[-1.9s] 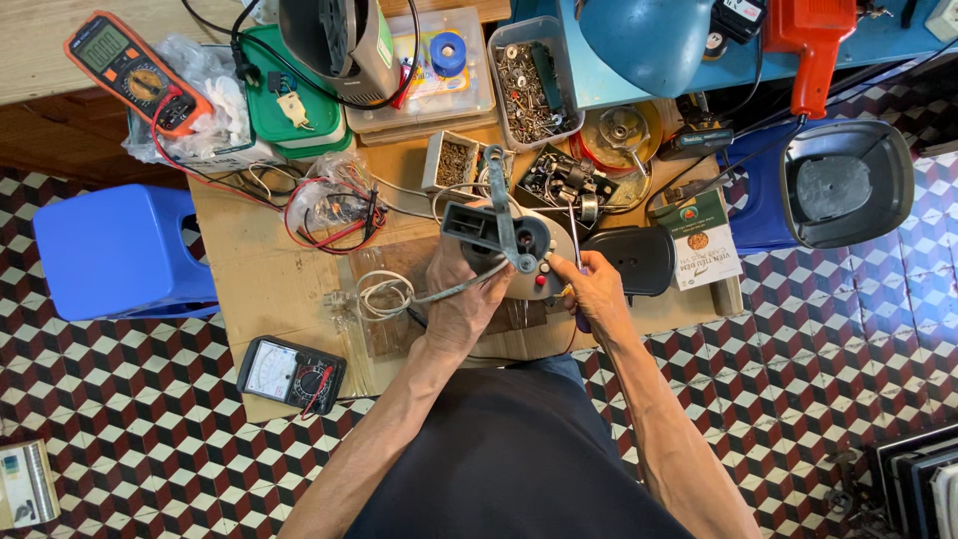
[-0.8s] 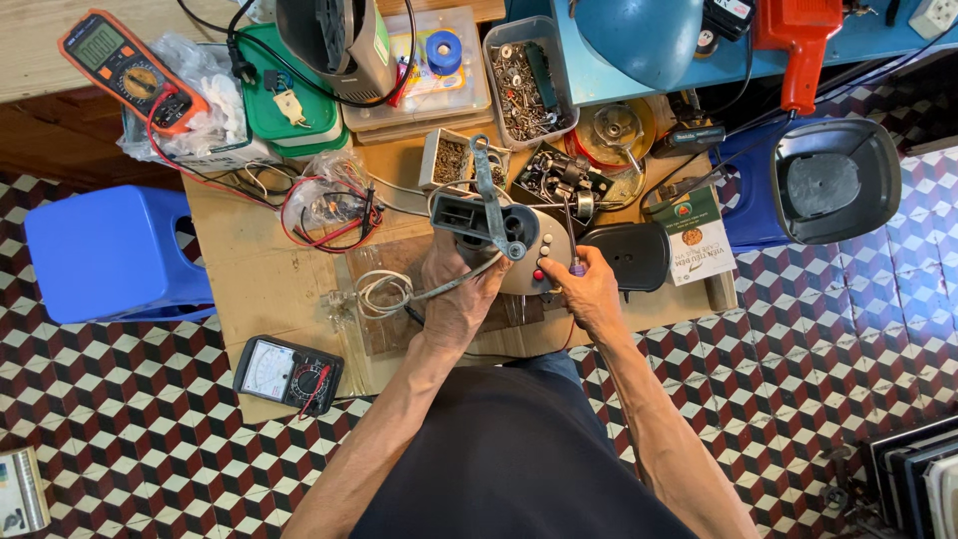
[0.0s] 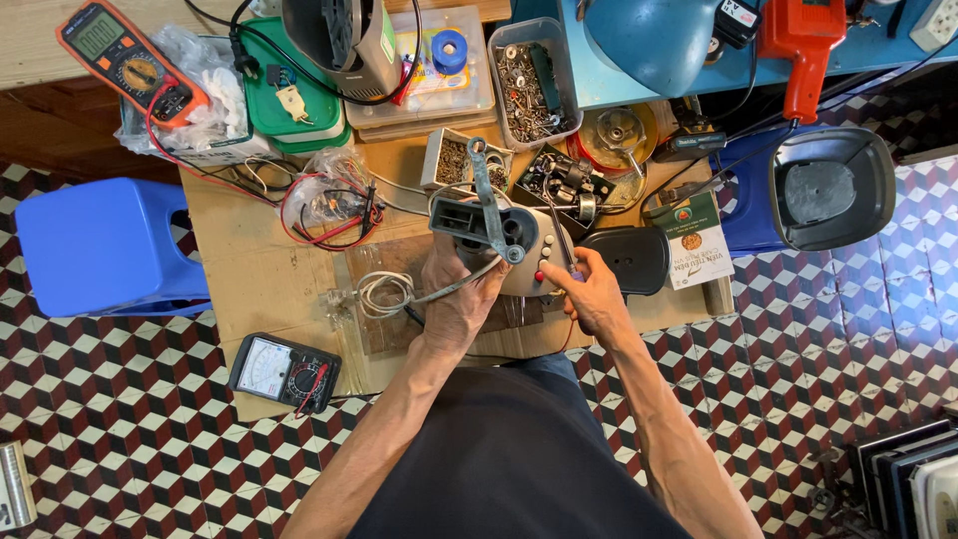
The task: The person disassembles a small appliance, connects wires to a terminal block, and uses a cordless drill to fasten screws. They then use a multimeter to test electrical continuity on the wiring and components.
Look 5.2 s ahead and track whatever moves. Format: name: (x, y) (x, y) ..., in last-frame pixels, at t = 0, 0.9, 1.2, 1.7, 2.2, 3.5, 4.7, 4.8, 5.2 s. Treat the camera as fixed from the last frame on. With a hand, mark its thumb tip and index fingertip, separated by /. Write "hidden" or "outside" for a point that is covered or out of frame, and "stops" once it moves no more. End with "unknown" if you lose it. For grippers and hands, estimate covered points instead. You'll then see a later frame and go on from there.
grey fan stand housing with push buttons: (504, 246) (501, 250) (506, 247) (508, 242) (520, 240) (513, 249) (532, 251) stops
blue-handled screwdriver: (573, 268) (576, 260) (576, 266) (580, 262) (589, 264) (609, 246) (596, 273) (594, 272) (602, 266)
left hand: (517, 254)/(469, 217) (516, 260)/(480, 217) (514, 257)/(476, 216) (511, 251)/(488, 233) (533, 249)/(500, 211) (502, 256)/(468, 217) (533, 258)/(517, 248) (534, 260)/(518, 250) (533, 263)/(513, 256)
right hand: (546, 268)/(570, 254) (549, 254)/(566, 262) (556, 268)/(568, 254) (541, 273)/(578, 247) (545, 273)/(576, 251) (561, 248)/(571, 260) (548, 284)/(582, 261) (547, 284)/(582, 260) (563, 261)/(572, 265)

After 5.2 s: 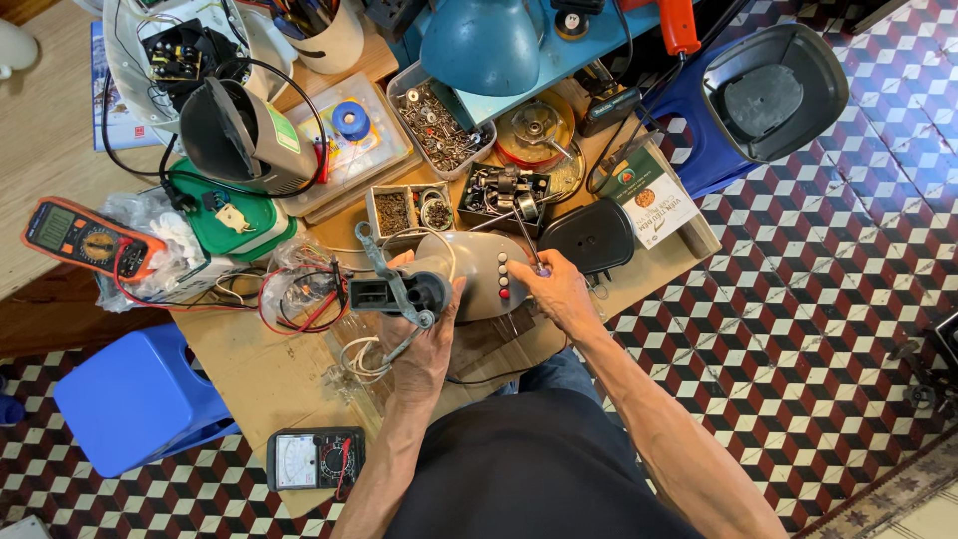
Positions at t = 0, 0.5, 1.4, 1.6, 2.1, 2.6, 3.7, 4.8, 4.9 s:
grey fan stand housing with push buttons: (454, 281) (452, 280) (300, 346) (313, 376) (303, 357) (316, 344) (300, 318) stops
blue-handled screwdriver: (539, 264) (534, 263) (578, 306) (560, 333) (499, 366) (400, 322) (387, 296) stops
round silver fan motor: hidden hidden (448, 298) (448, 298) (448, 298) (448, 298) (438, 300) (418, 313) (418, 313)
copper-wound stator with lead wires: hidden hidden (511, 287) (511, 287) (511, 287) (511, 287) (506, 280) (504, 277) (489, 282)
left hand: (462, 288)/(441, 288) (463, 290)/(445, 288) (232, 352)/(245, 347) (245, 387)/(288, 348) (250, 377)/(273, 358) (266, 363)/(292, 352) (465, 317)/(408, 268) (406, 230)/(421, 231) (420, 247)/(434, 243)
right hand: (510, 268)/(528, 267) (502, 269)/(532, 259) (555, 313)/(558, 309) (546, 344)/(550, 339) (507, 376)/(498, 361) (422, 362)/(405, 326) (503, 304)/(513, 254) (496, 297)/(474, 292) (489, 269)/(464, 267)

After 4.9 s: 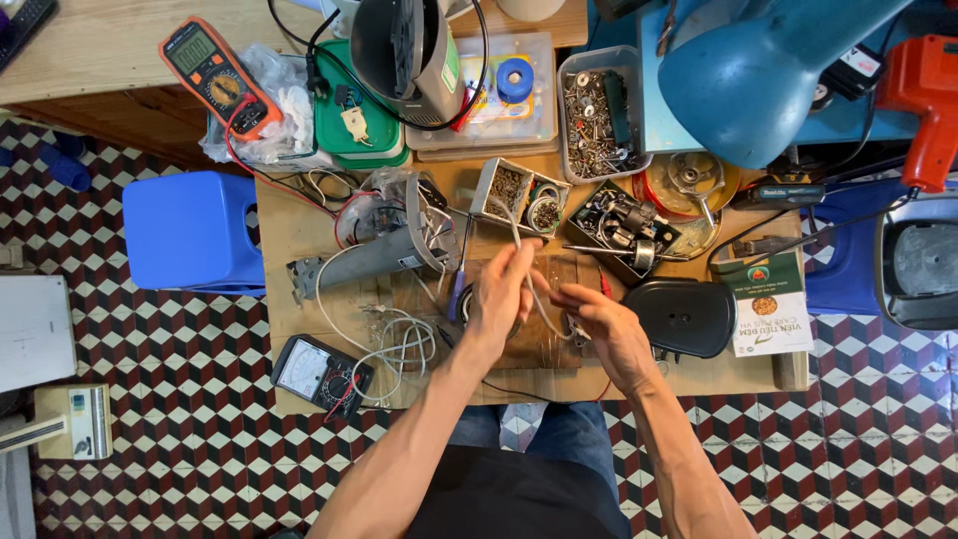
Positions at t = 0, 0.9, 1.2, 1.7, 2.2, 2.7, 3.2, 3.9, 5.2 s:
copper-wound stator with lead wires: (578, 317) (577, 341) (614, 344) (698, 332) (686, 327) (663, 329) (644, 315) (642, 318) (636, 324)
left hand: (525, 251)/(538, 250) (579, 256)/(587, 248) (614, 241)/(613, 236) (699, 264)/(697, 249) (673, 244)/(675, 233) (641, 238)/(625, 237) (635, 249)/(632, 232) (632, 252)/(620, 225) (643, 269)/(642, 267)
right hand: (584, 306)/(557, 289) (582, 287)/(555, 295) (644, 260)/(637, 245) (709, 228)/(710, 209) (715, 271)/(708, 255) (685, 267)/(687, 247) (675, 263)/(669, 260) (668, 258)/(655, 252) (661, 277)/(642, 263)

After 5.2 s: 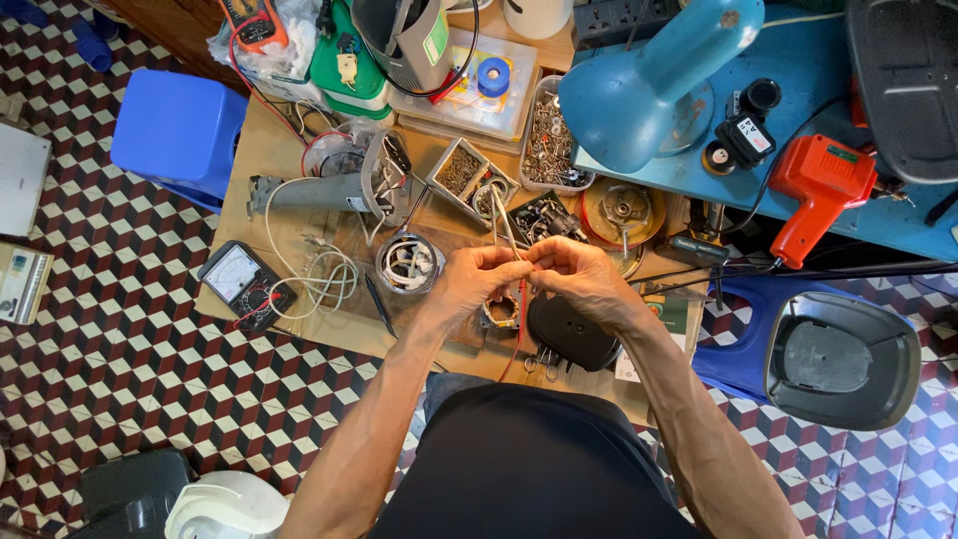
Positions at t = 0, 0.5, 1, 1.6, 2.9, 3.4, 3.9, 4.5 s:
left hand: (522, 266)/(528, 268) (514, 262)/(525, 248) (513, 265)/(530, 256) (512, 235)/(512, 239) (535, 223)/(536, 232) (533, 216)/(536, 226) (515, 226)/(522, 222) (512, 229)/(521, 227)
right hand: (533, 275)/(525, 262) (536, 270)/(529, 262) (539, 268)/(533, 252) (557, 268)/(556, 253) (560, 242)/(554, 254) (541, 257)/(531, 266) (538, 258)/(527, 263) (533, 268)/(522, 264)

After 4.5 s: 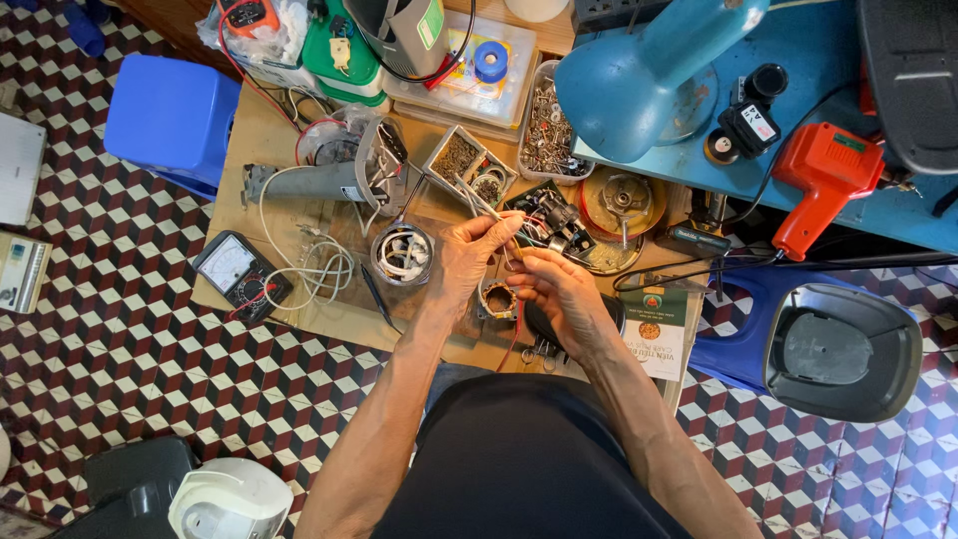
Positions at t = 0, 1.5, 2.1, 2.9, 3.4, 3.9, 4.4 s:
copper-wound stator with lead wires: (498, 298) (492, 302) (475, 288) (448, 281) stops
left hand: (511, 221)/(521, 218) (480, 207)/(488, 216) (463, 230)/(472, 238) (448, 237)/(449, 251) stops
right hand: (532, 260)/(521, 256) (503, 289)/(505, 295) (500, 294)/(501, 278) (453, 273)/(450, 274) (471, 282)/(464, 271) (482, 271)/(476, 263) (454, 284)/(464, 272)

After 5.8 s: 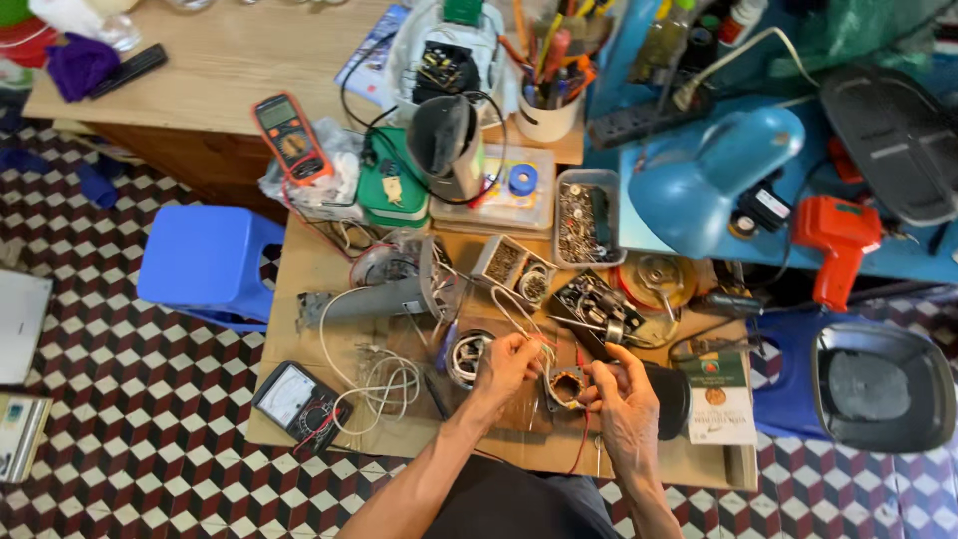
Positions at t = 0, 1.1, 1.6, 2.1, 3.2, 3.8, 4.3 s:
copper-wound stator with lead wires: (566, 388) hidden hidden hidden hidden (419, 306) hidden
red and black multimeter test leads: (329, 237) (305, 235) (332, 261) (332, 261) (321, 245) (263, 213) (253, 176)
left hand: (537, 344)/(547, 348) (279, 210)/(268, 208) (296, 177)/(261, 171) (309, 193)/(275, 174) (339, 249)/(337, 256) (279, 225)/(297, 238) (273, 229)/(328, 238)
right hand: (602, 368)/(605, 349) (342, 245)/(348, 235) (291, 165)/(303, 158) (306, 166)/(299, 162) (348, 263)/(361, 260) (326, 273)/(340, 248) (296, 160)/(295, 202)

